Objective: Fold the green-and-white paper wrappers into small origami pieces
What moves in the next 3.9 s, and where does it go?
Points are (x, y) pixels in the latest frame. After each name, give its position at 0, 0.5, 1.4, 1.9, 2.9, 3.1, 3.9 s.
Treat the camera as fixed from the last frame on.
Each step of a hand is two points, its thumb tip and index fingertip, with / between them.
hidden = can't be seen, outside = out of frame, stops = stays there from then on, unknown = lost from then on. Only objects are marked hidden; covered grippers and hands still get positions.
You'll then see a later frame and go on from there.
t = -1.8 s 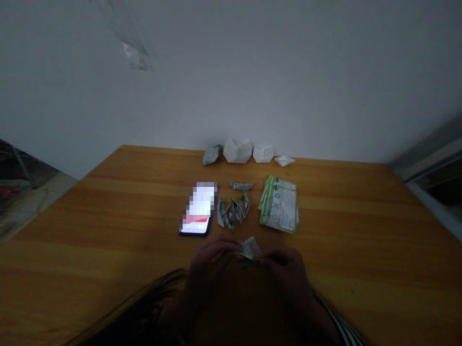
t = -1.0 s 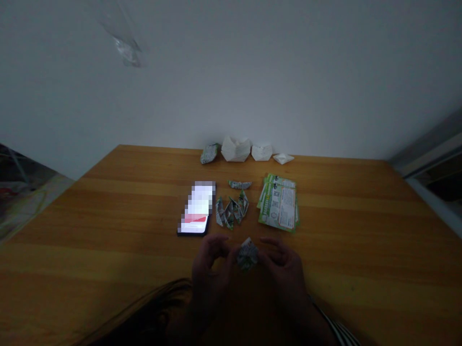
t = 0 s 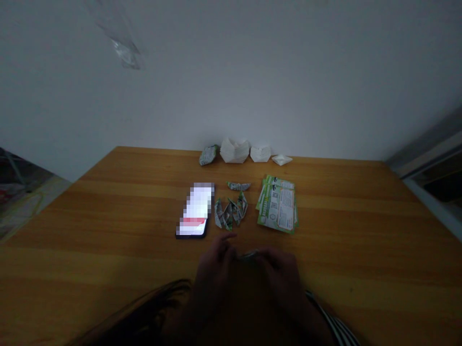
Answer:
small folded green-and-white origami boat: (248, 256) (251, 268) (250, 258) (260, 275) (250, 253) stops
left hand: (235, 247)/(237, 238) (250, 264)/(256, 252) (255, 268)/(239, 251) (247, 282)/(259, 271) (238, 262)/(240, 257) (244, 259)/(244, 261) (246, 258)/(252, 245)
right hand: (256, 257)/(248, 257) (260, 260)/(250, 262) (260, 249)/(259, 230) (255, 256)/(258, 255) (262, 263)/(262, 260) (261, 258)/(262, 260) (261, 249)/(267, 253)

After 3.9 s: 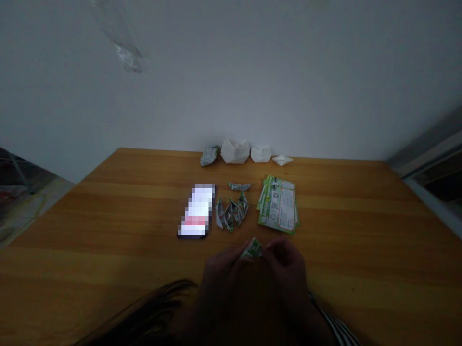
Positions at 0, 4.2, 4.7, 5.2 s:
small folded green-and-white origami boat: (253, 251) hidden hidden (250, 267)

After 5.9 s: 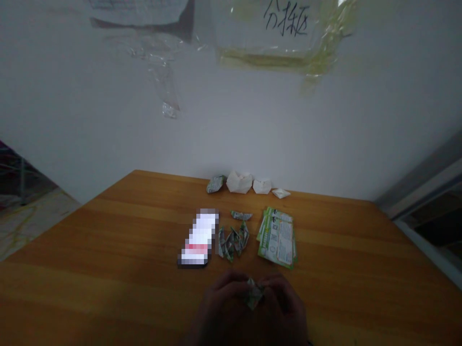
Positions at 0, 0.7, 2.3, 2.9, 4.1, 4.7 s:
small folded green-and-white origami boat: (253, 293) (248, 290) (247, 305) (236, 261) hidden hidden
green-and-white wrapper with red-printed back: hidden hidden hidden hidden (235, 268) (256, 286)
flat green-and-white paper wrapper: (278, 237) (278, 237) (278, 237) (279, 236) (252, 269) (323, 240)
left hand: (249, 306)/(255, 294) (242, 297)/(247, 300) (246, 317)/(243, 307) (228, 270)/(230, 252) (235, 268)/(236, 262) (243, 280)/(241, 267)
right hand: (267, 287)/(263, 290) (256, 304)/(260, 294) (253, 309)/(248, 277) (278, 272)/(267, 264) (261, 308)/(251, 299) (332, 266)/(329, 264)

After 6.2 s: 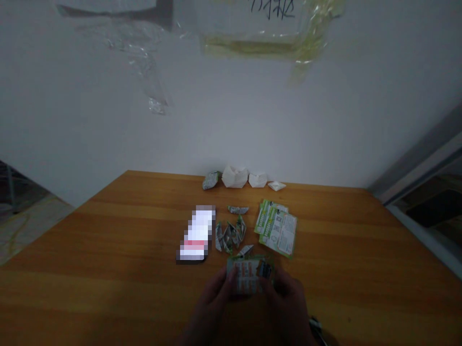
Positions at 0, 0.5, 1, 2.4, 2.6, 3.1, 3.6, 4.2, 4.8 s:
green-and-white wrapper with red-printed back: (250, 275) (249, 277) (248, 276) (244, 274) (242, 273) (242, 272) (242, 273) (272, 253) (245, 272)
left hand: (237, 273)/(243, 270) (238, 268)/(243, 271) (234, 269)/(236, 270) (232, 268)/(237, 267) (230, 266)/(234, 265) (228, 265)/(230, 262) (242, 273)/(235, 260) (218, 253)/(213, 251) (239, 278)/(236, 266)
right hand: (260, 279)/(263, 289) (260, 279)/(260, 289) (264, 276)/(263, 267) (250, 284)/(247, 279) (252, 278)/(244, 279) (256, 276)/(247, 273) (259, 277)/(253, 287) (278, 261)/(279, 281) (245, 280)/(245, 281)

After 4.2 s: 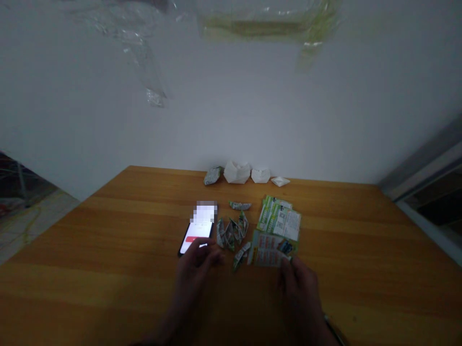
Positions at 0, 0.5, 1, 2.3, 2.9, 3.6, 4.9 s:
green-and-white wrapper with red-printed back: (274, 251) (247, 269) (257, 264) (254, 266) (244, 270) stops
left hand: (219, 251)/(214, 248) (241, 275)/(237, 264) (239, 268)/(245, 263) (249, 278)/(253, 284) (242, 270)/(237, 258) (243, 270)/(245, 268) (237, 268)/(237, 262)
right hand: (281, 259)/(282, 279) (247, 278)/(246, 278) unknown

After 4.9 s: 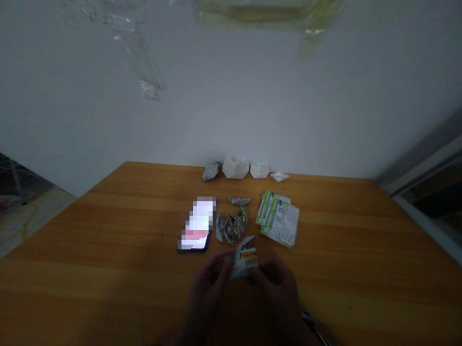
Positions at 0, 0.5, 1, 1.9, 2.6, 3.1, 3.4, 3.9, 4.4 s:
green-and-white wrapper with red-printed back: (245, 263) (246, 267) (246, 269) (236, 292) (237, 291) (239, 285) (243, 276) (242, 278) (245, 272)
left hand: (236, 261)/(236, 255) (237, 265)/(238, 260) (239, 264)/(240, 252) (238, 265)/(239, 276) (239, 266)/(238, 277) (234, 266)/(236, 271) (234, 261)/(234, 270) (242, 262)/(245, 265) (238, 259)/(246, 256)
right hand: (253, 268)/(258, 277) (256, 267)/(262, 280) (259, 266)/(272, 267) (247, 274)/(243, 290) (241, 286)/(233, 305) (236, 291)/(229, 298) (251, 275)/(244, 267) (251, 279)/(244, 266) (246, 290)/(242, 269)

